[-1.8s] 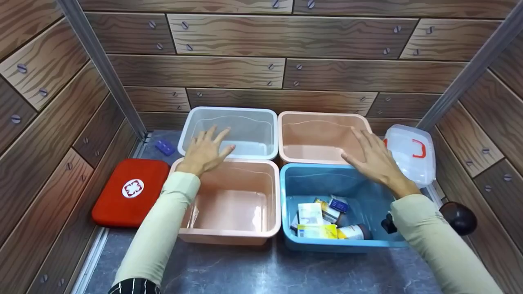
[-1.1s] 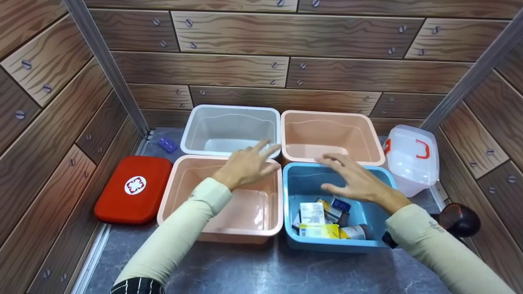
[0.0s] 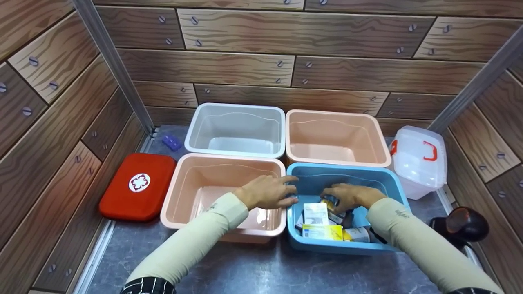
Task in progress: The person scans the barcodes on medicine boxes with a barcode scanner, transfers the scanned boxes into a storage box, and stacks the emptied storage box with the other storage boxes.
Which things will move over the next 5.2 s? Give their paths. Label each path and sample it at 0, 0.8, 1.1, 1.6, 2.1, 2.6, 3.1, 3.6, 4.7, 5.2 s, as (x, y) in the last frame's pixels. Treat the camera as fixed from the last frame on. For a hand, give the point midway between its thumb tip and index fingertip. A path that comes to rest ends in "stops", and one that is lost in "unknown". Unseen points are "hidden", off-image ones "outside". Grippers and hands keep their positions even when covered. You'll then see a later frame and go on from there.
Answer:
small blue and white medicine box: hidden (341, 195) (345, 186) (359, 174) (365, 173) (388, 173) (423, 175) (425, 196) (428, 161) (381, 126)
right hand: (332, 209) (346, 197) (351, 188) (362, 177) (371, 175) (393, 170) (434, 173) (431, 195) (434, 160) (392, 121)

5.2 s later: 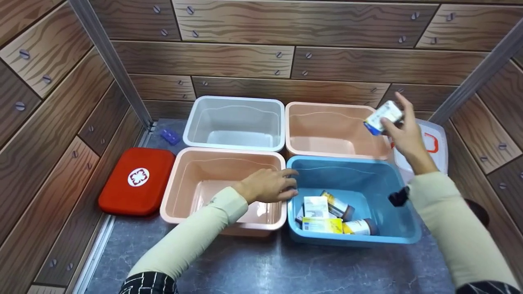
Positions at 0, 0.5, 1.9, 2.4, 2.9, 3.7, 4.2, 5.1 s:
small blue and white medicine box: (382, 118) (345, 117) (313, 142) stops
white and green medicine box: (316, 207) (316, 207) (316, 207) (316, 207) (316, 207) (320, 200) (336, 174) (367, 161)
right hand: (393, 113) (353, 118) (330, 133) (317, 176) (311, 197) (316, 191) (334, 172) (377, 165)

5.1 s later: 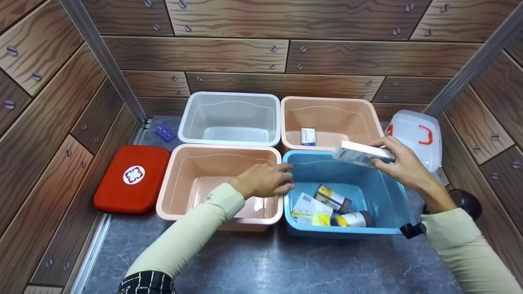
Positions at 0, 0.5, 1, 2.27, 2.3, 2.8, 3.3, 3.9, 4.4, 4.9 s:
white and green medicine box: (362, 154) (366, 157) (367, 163) (414, 159) (414, 160) (424, 178) (428, 186) (433, 189) (433, 186) (424, 186)
right hand: (373, 158) (376, 158) (378, 157) (427, 164) (428, 166) (434, 184) (435, 194) (440, 198) (441, 197) (427, 197)

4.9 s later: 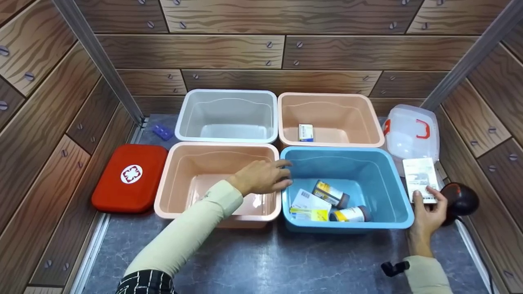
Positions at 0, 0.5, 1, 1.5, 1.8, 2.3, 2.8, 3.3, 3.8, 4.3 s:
white and green medicine box: (422, 180) (426, 184) (425, 183) (421, 182) (416, 175) (408, 173) (430, 130) (385, 88) (320, 101) (325, 123)
right hand: (425, 191) (429, 195) (429, 194) (424, 192) (417, 188) (413, 187) (438, 146) (399, 101) (335, 107) (337, 119)

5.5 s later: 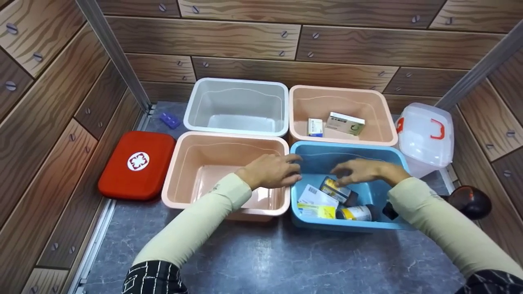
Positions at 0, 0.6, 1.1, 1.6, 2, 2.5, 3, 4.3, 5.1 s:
dark medicine bottle with white and yellow label: (338, 192) (336, 191) (335, 170) (350, 149) (370, 140) (381, 146) (398, 148) (432, 193) (442, 170)
right hand: (338, 183) (340, 193) (340, 177) (351, 153) (372, 146) (388, 149) (402, 151) (435, 196) (443, 174)

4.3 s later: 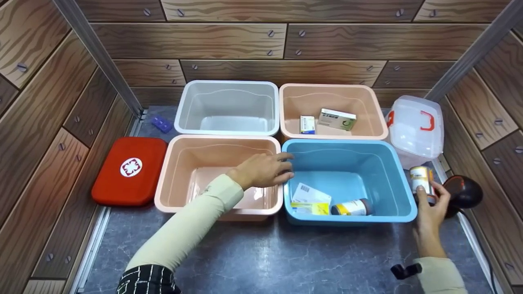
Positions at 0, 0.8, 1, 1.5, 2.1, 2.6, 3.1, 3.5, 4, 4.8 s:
dark medicine bottle with white and yellow label: (422, 185) (430, 161) (424, 142) (370, 103) (292, 90) (261, 101) (240, 118) stops
right hand: (427, 187) (434, 165) (428, 147) (374, 107) (302, 93) (272, 102) (275, 92) (295, 115) (322, 166) (319, 196)

